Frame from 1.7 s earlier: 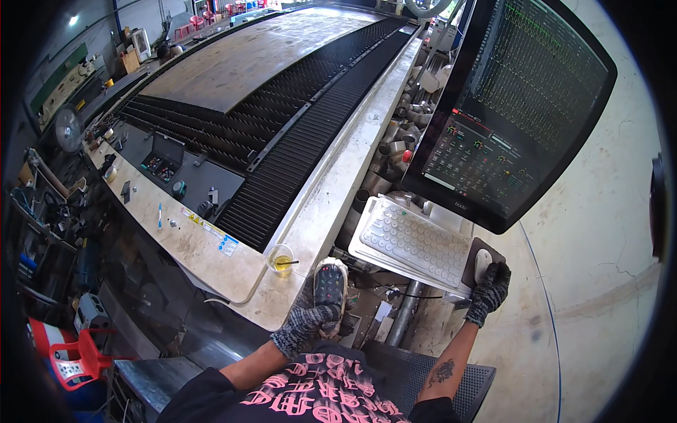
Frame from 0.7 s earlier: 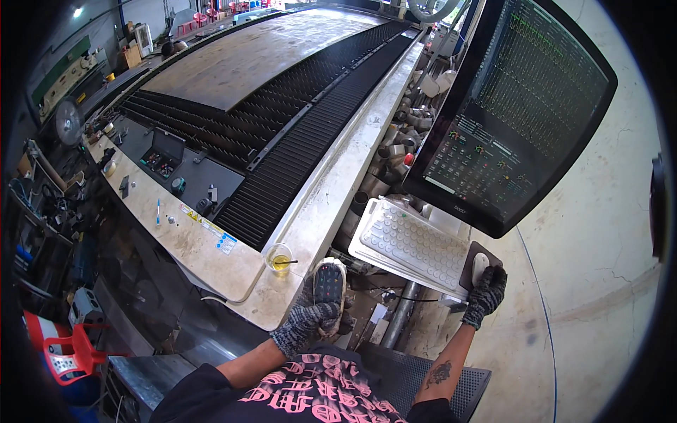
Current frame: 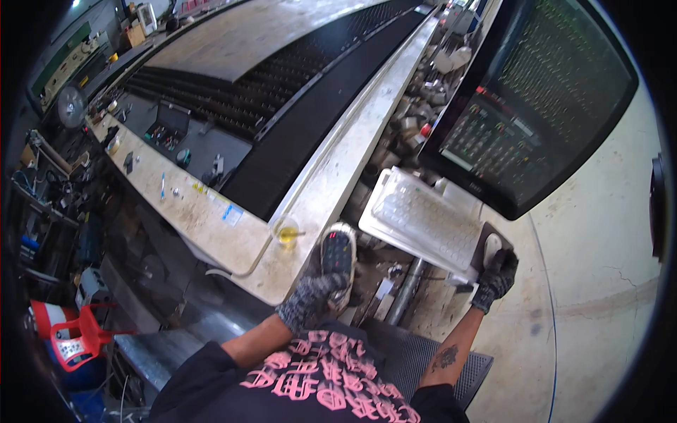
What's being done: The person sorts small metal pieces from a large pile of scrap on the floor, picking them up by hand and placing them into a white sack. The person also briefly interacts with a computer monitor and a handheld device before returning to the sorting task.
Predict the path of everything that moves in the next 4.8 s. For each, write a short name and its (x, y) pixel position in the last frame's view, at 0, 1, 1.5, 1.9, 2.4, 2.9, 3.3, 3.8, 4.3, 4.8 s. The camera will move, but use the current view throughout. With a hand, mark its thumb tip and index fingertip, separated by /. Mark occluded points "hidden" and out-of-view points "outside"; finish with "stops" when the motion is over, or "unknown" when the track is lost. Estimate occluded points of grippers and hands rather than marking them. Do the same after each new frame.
left hand: (345, 281)/(345, 246) (342, 287)/(339, 245) (347, 291)/(345, 249) (346, 285)/(345, 248) (344, 285)/(343, 246) (344, 285)/(346, 248) (348, 283)/(351, 234) (352, 285)/(349, 236) (347, 284)/(344, 236) (340, 276)/(344, 228)

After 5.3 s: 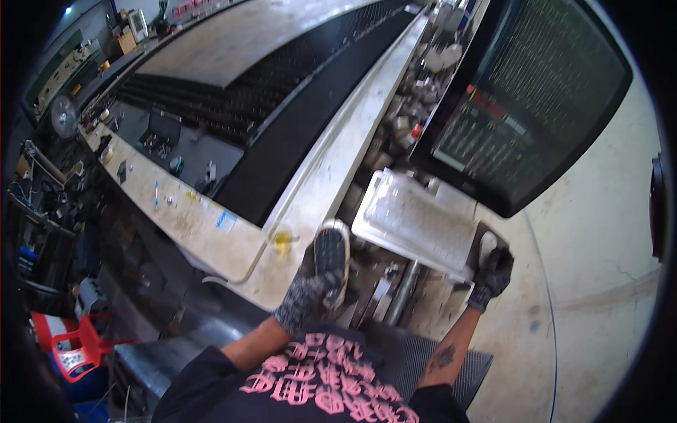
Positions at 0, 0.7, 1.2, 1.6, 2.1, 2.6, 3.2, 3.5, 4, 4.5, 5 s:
handheld remote control with white case: (331, 260) (335, 274) (334, 278) (332, 277) (329, 275) (329, 276) (319, 287) (323, 285) (333, 284) (328, 261) (326, 249)
left hand: (339, 277)/(332, 241) (338, 293)/(339, 259) (336, 298)/(338, 265) (334, 297)/(336, 265) (332, 294)/(332, 261) (332, 291)/(334, 263) (322, 297)/(319, 274) (325, 294)/(325, 272) (332, 293)/(333, 273) (323, 278)/(335, 250) (310, 272)/(334, 230)
right hand: (498, 249)/(504, 250) (499, 250)/(503, 249) (498, 250)/(503, 249) (499, 250)/(503, 249) (498, 249)/(504, 248) (498, 248)/(504, 247) (514, 253)/(516, 253) (522, 257)/(524, 255) (530, 257)/(532, 253) (512, 250)/(515, 252) (507, 248)/(512, 250)

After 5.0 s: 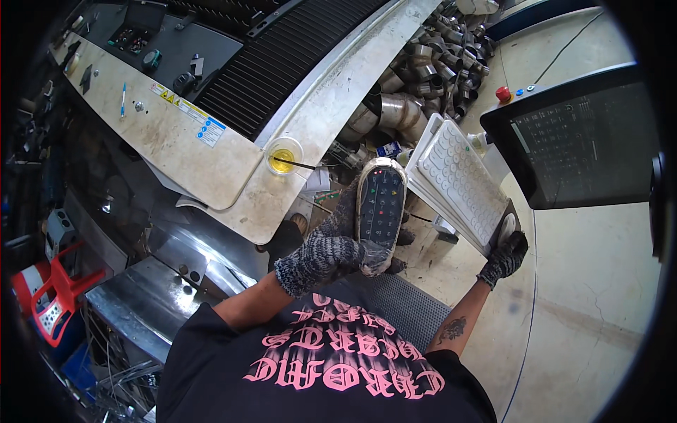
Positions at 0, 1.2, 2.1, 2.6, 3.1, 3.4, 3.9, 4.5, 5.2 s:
handheld remote control with white case: (381, 215) (384, 216) (237, 213) (62, 252) (36, 206) hidden hidden hidden hidden
left hand: (369, 255)/(383, 181) (389, 265)/(389, 184) (241, 256)/(241, 189) (54, 262)/(63, 237) (32, 209)/(39, 201) unknown
right hand: (519, 233)/(519, 235) (513, 233)/(515, 234) (369, 202)/(375, 175) (116, 215)/(121, 205) (123, 162)/(129, 159) (65, 110)/(70, 106) (46, 104)/(50, 102) unknown

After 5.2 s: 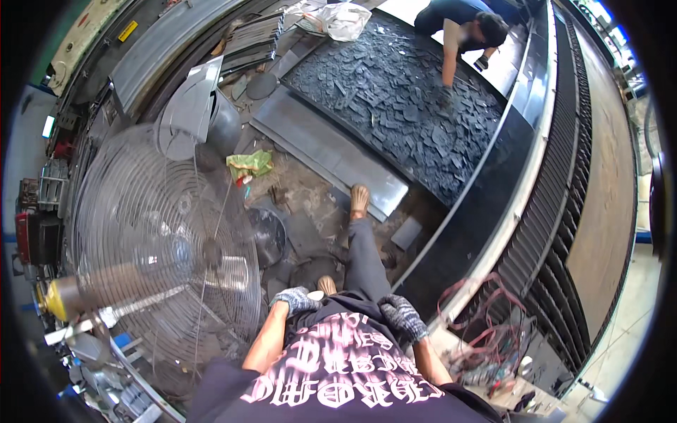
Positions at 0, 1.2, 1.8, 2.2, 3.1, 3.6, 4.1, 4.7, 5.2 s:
handheld remote control with white case: (314, 296) (300, 22) (340, 25) (343, 27) (338, 27) stops
small two-hole steel plate: hidden hidden (380, 74) (375, 70) (380, 72) (370, 67) (349, 53) stops
small two-hole steel plate: hidden hidden (371, 74) (371, 71) (372, 70) (363, 64) (353, 58) stops
left hand: (319, 307)/(306, 298) (306, 20)/(308, 29) (340, 22)/(342, 30) (341, 21)/(344, 30) (336, 21)/(340, 30) stops
right hand: (382, 305)/(379, 301) (377, 51)/(378, 56) (381, 76)/(385, 79) (379, 74)/(381, 75) (375, 73)/(380, 77) (366, 67)/(373, 71) (360, 59)/(362, 61) (381, 69)/(384, 69) (381, 62)/(386, 60)

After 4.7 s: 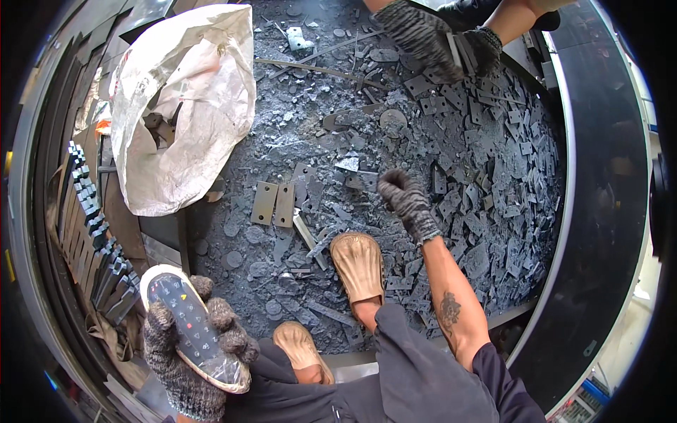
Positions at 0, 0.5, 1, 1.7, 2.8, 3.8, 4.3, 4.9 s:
handheld remote control with white case: (194, 328) (195, 329) (191, 331) (179, 337) (166, 343) (162, 355) (162, 362) (121, 309)
small two-hole steel plate: (365, 181) (344, 161) (328, 140) (305, 165) (294, 207) (293, 212) (294, 216) (293, 205)
left hand: (149, 306)/(198, 279) (146, 305)/(197, 279) (144, 309)/(197, 282) (133, 315)/(185, 288) (127, 331)/(177, 293) (125, 348)/(174, 305) (124, 352)/(169, 318) (105, 287)/(118, 256)
right hand: (376, 192)/(379, 180) (365, 170)/(373, 151) (334, 156)/(334, 142) (317, 181)/(321, 171) (305, 217)/(302, 183) (297, 225)/(292, 196) (298, 224)/(294, 196) (319, 181)/(295, 196)

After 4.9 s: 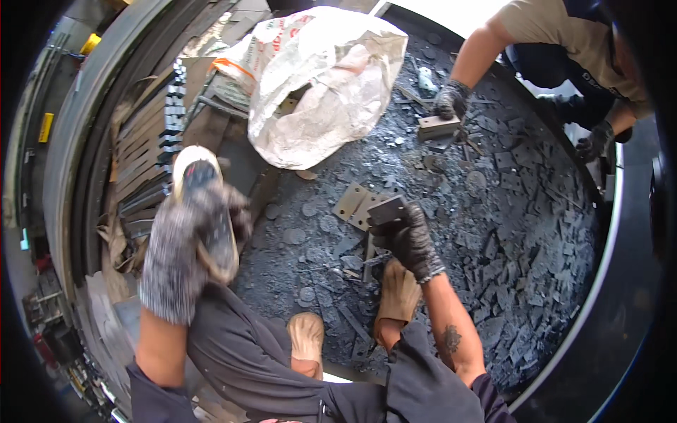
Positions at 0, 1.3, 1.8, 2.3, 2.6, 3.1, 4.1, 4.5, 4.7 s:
handheld remote control with white case: (207, 215) (241, 138) (235, 129) (230, 133) (229, 133) (232, 131) (227, 137) (230, 139) (238, 136)
small two-hole steel plate: (386, 210) (502, 240) (469, 240) (449, 254) (460, 254) (495, 234) (466, 240) (453, 241) (454, 244)
small two-hole steel plate: hidden hidden hidden (468, 240) (468, 240) (468, 240) (466, 242) (455, 240) (453, 245)
left hand: (215, 184)/(229, 170) (251, 100)/(247, 104) (239, 93)/(241, 97) (233, 96)/(235, 102) (232, 98)/(236, 102) (234, 95)/(236, 102) (229, 99)/(232, 104) (233, 99)/(239, 104) (243, 98)/(242, 103)
right hand: (410, 202)/(382, 206) (503, 242)/(510, 240) (471, 252)/(484, 247) (450, 264)/(465, 252) (462, 268)/(475, 253) (491, 237)/(499, 236) (466, 242)/(472, 235) (454, 248)/(466, 239) (449, 250)/(454, 245)

